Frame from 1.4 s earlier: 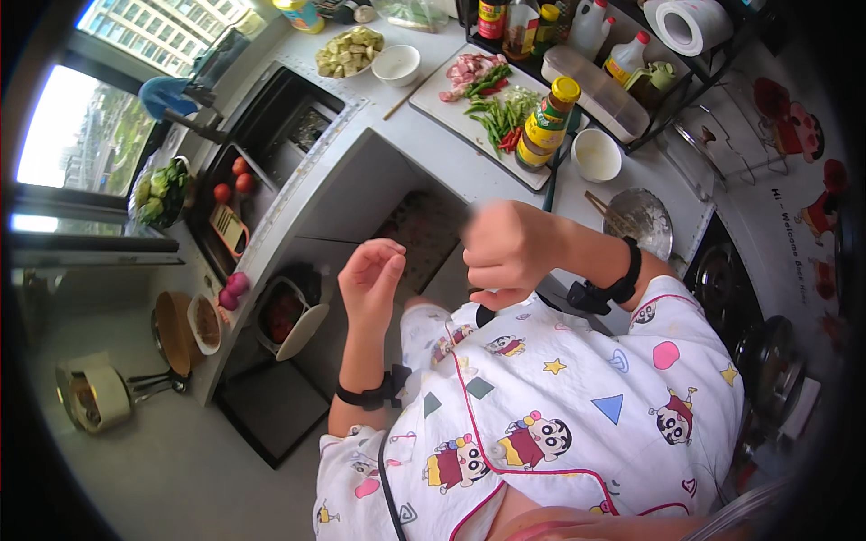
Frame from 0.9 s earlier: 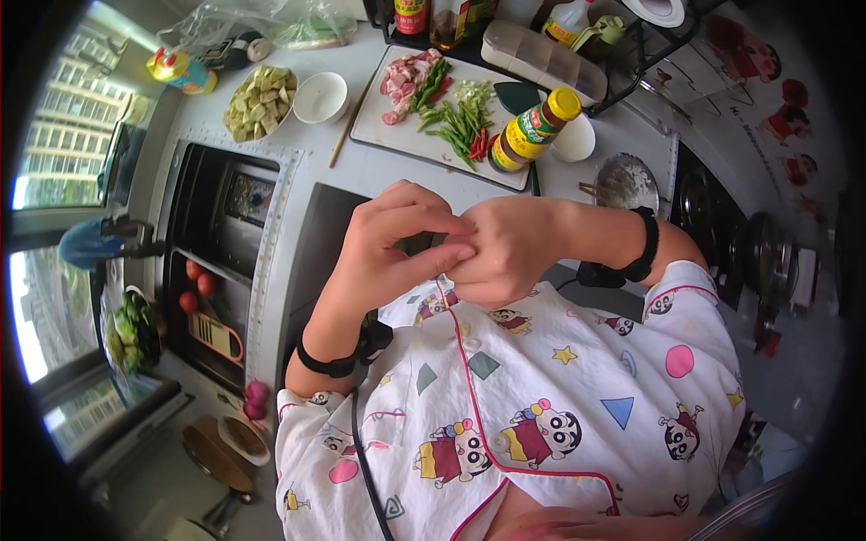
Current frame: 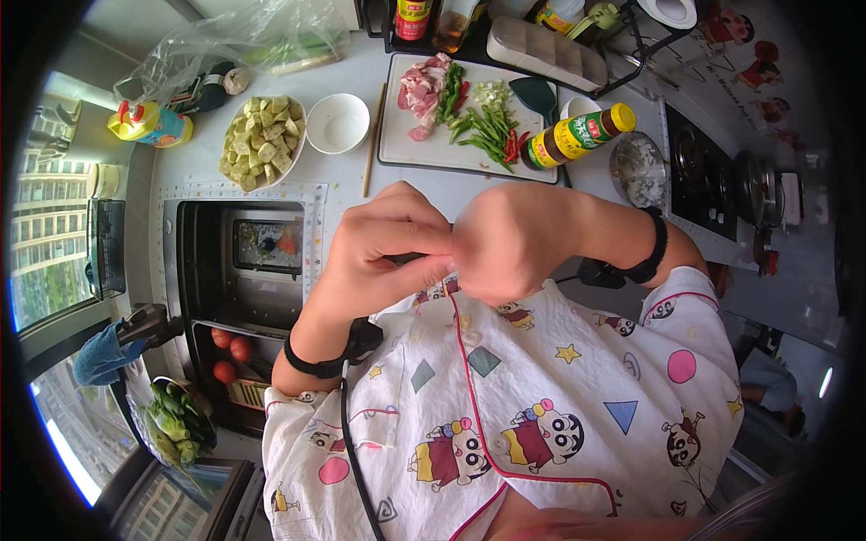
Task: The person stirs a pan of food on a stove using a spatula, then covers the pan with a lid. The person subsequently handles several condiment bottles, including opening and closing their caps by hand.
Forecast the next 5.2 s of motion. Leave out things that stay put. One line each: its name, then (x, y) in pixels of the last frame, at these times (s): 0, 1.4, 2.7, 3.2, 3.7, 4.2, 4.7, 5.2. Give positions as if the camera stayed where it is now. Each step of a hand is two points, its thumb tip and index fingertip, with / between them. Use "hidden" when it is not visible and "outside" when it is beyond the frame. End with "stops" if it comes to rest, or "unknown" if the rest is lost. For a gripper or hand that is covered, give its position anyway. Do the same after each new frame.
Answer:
tall oyster sauce bottle with yellow label: (575, 137) (575, 137) (598, 135) (691, 116) (639, 80) stops
dark soy sauce bottle with red cap: (413, 18) (413, 18) (413, 18) (413, 18) (413, 18) (413, 18) outside (430, 5)
clear glass bottle with gold cap: (456, 23) (456, 23) (456, 23) (456, 23) (456, 23) (456, 23) (456, 23) (468, 9)
left hand: (448, 265)/(451, 251) (237, 243)/(254, 263) (264, 276)/(249, 273) (258, 262)/(228, 259) (276, 255)/(249, 255) (357, 116)/(342, 95) (428, 12)/outside (449, 15)/outside
right hand: (493, 281)/(509, 266) (512, 213)/(535, 206) (597, 138)/(609, 126) (697, 112)/(697, 112) (632, 71)/(637, 68) (650, 85)/(662, 86) (591, 99)/(591, 90) (466, 15)/outside

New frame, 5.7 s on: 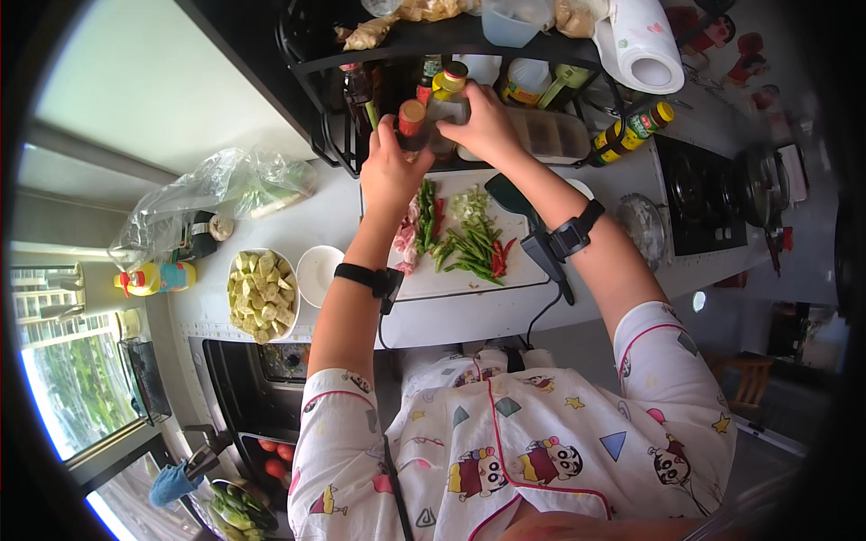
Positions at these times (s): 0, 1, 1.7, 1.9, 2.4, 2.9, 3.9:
green squeeze bottle with yellow flip cap: (426, 92) (426, 92) (426, 92) (443, 95) (461, 120) (596, 304) (609, 419)
dark soy sauce bottle with red cap: (411, 131) (397, 104) stops
clear glass bottle with gold cap: (448, 108) (448, 132) (392, 127) (372, 120) (366, 123) stops
left hand: (427, 148)/(390, 117) (399, 118)/(376, 86) (407, 147)/(379, 116) (390, 136)/(357, 107) (388, 173)/(361, 141) (577, 282)/(572, 249) (576, 430)/(587, 433)
right hand: (441, 124)/(462, 89) (449, 152)/(460, 111) (434, 134)/(449, 110) (432, 110)/(458, 86) (470, 114)/(477, 93) (608, 296)/(558, 242) (593, 425)/(580, 413)

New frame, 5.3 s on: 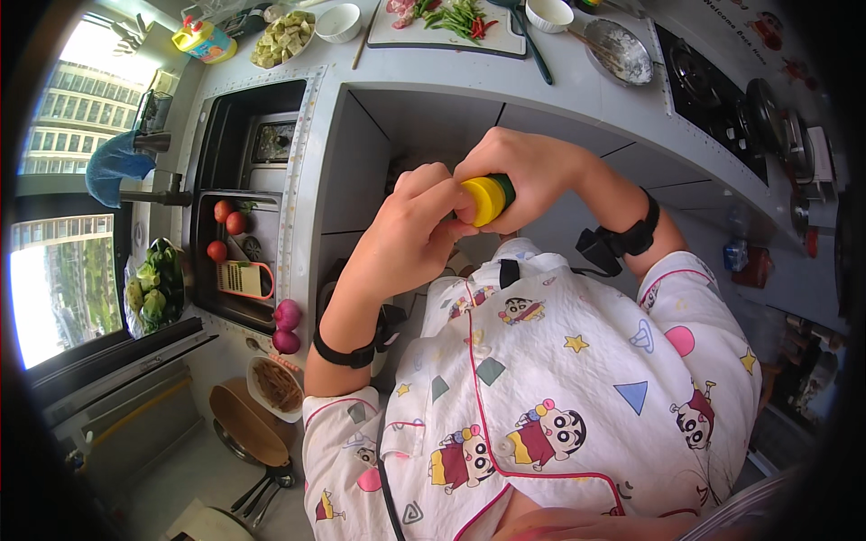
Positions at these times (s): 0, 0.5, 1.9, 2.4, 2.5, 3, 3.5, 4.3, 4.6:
green squeeze bottle with yellow flip cap: (489, 197) (486, 214) (498, 229) (498, 219) (495, 213) (500, 207) (510, 185) (439, 184) (405, 240)
torn piece of plastic cap seal: hidden hidden hidden hidden hidden hidden hidden (320, 201) (338, 294)
left hand: (462, 230)/(463, 215) (448, 212)/(453, 194) (462, 247)/(471, 239) (465, 243)/(468, 238) (471, 244)/(469, 230) (469, 231)/(470, 217) (460, 208)/(452, 210) (308, 218)/(310, 217) (335, 298)/(337, 304)
right hand: (490, 227)/(469, 207) (492, 239)/(463, 220) (506, 259)/(479, 241) (508, 252)/(483, 233) (506, 245)/(481, 227) (501, 240)/(483, 222) (507, 204)/(483, 189) (431, 209)/(432, 181) (404, 256)/(392, 238)

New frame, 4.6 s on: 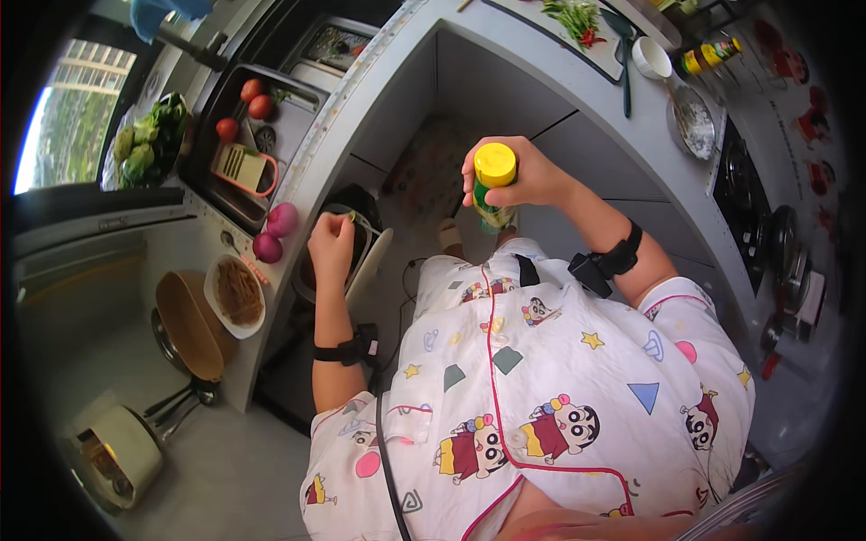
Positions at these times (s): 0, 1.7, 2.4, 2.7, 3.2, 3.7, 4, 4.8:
green squeeze bottle with yellow flip cap: (495, 185) (447, 254) (455, 244) (462, 239) (477, 229) (514, 204) (522, 202) (526, 210)
left hand: (346, 219)/(344, 225) (394, 237)/(391, 233) (405, 209)/(394, 197) (410, 207)/(405, 204) (415, 188)/(420, 187) (472, 164)/(464, 149) (479, 156)/(481, 145) (482, 168)/(482, 155)
right hand: (482, 201)/(469, 178) (408, 232)/(418, 246) (423, 193)/(422, 225) (422, 198)/(428, 220) (443, 177)/(439, 203) (504, 125)/(480, 165) (506, 144)/(488, 167) (536, 126)/(487, 181)

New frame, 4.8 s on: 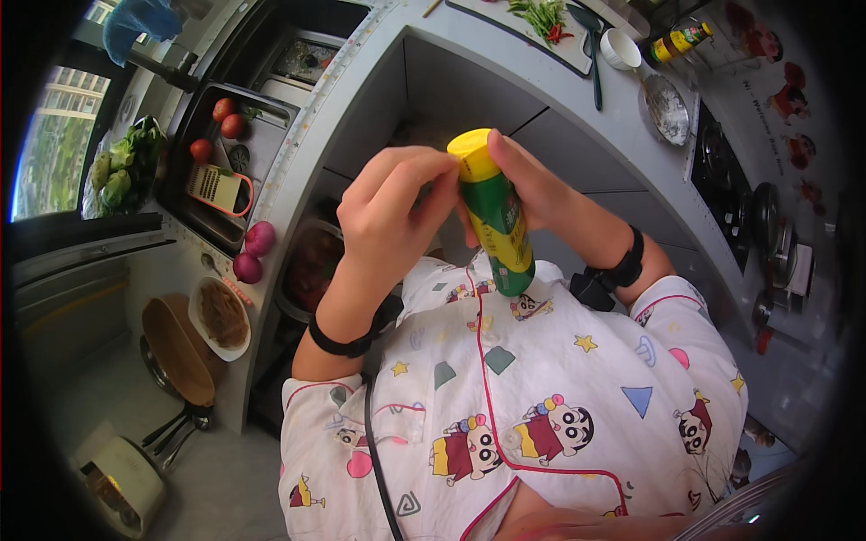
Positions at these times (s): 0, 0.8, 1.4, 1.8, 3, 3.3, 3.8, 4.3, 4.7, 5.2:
green squeeze bottle with yellow flip cap: (494, 214) (648, 469) (645, 455) (680, 445) (520, 208) (505, 206) (510, 215) (454, 226) (440, 252) (454, 253)
yellow plastic seal strip: hidden hidden hidden hidden (484, 186) (463, 195) (262, 126) hidden hidden hidden
left hand: (446, 175)/(444, 163) (398, 224)/(399, 204) (418, 225)/(412, 203) (426, 226)/(425, 205) (486, 202)/(501, 147) (459, 182)/(478, 173) (251, 133)/(263, 119) (318, 263)/(311, 254) (377, 255)/(380, 239) (391, 264)/(392, 253)
right hand: (496, 128)/(453, 188) (697, 507)/(604, 501) (690, 492)/(576, 471) (734, 494)/(604, 464) (565, 101)/(454, 161) (523, 102)/(451, 164) (510, 123)/(477, 195) (424, 193)/(413, 203) (390, 222)/(399, 243) (427, 247)/(422, 258)

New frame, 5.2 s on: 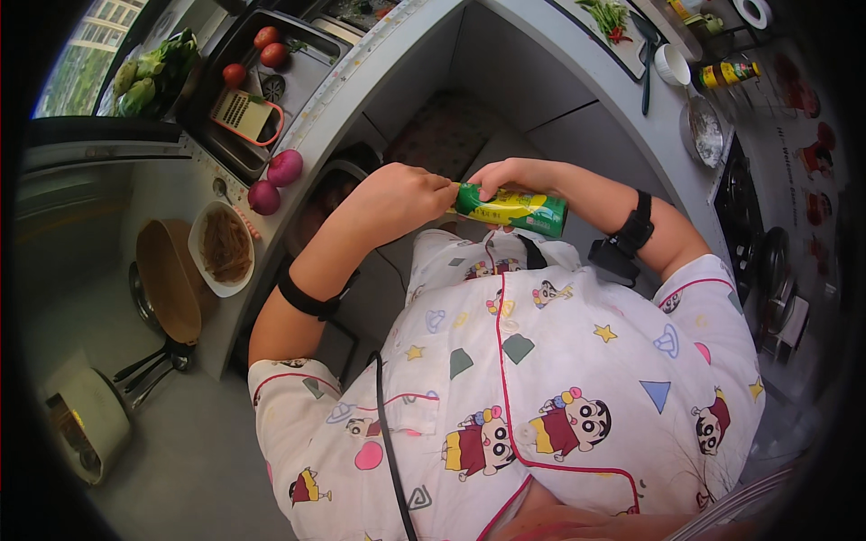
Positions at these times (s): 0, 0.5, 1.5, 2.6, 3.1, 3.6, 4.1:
green squeeze bottle with yellow flip cap: (506, 208) (548, 213) (581, 174) (581, 179) (572, 187) (572, 166) (559, 175)
left hand: (439, 207)/(443, 196) (520, 161)/(527, 158) (558, 150)/(554, 157) (572, 186)/(570, 129) (536, 105)/(563, 147) (536, 100)/(559, 123) (544, 192)/(542, 151)
right hand: (479, 197)/(468, 209) (527, 216)/(500, 192) (592, 208)/(611, 184) (563, 195)/(572, 159) (552, 211)/(558, 166) (555, 192)/(556, 151) (543, 210)/(540, 179)

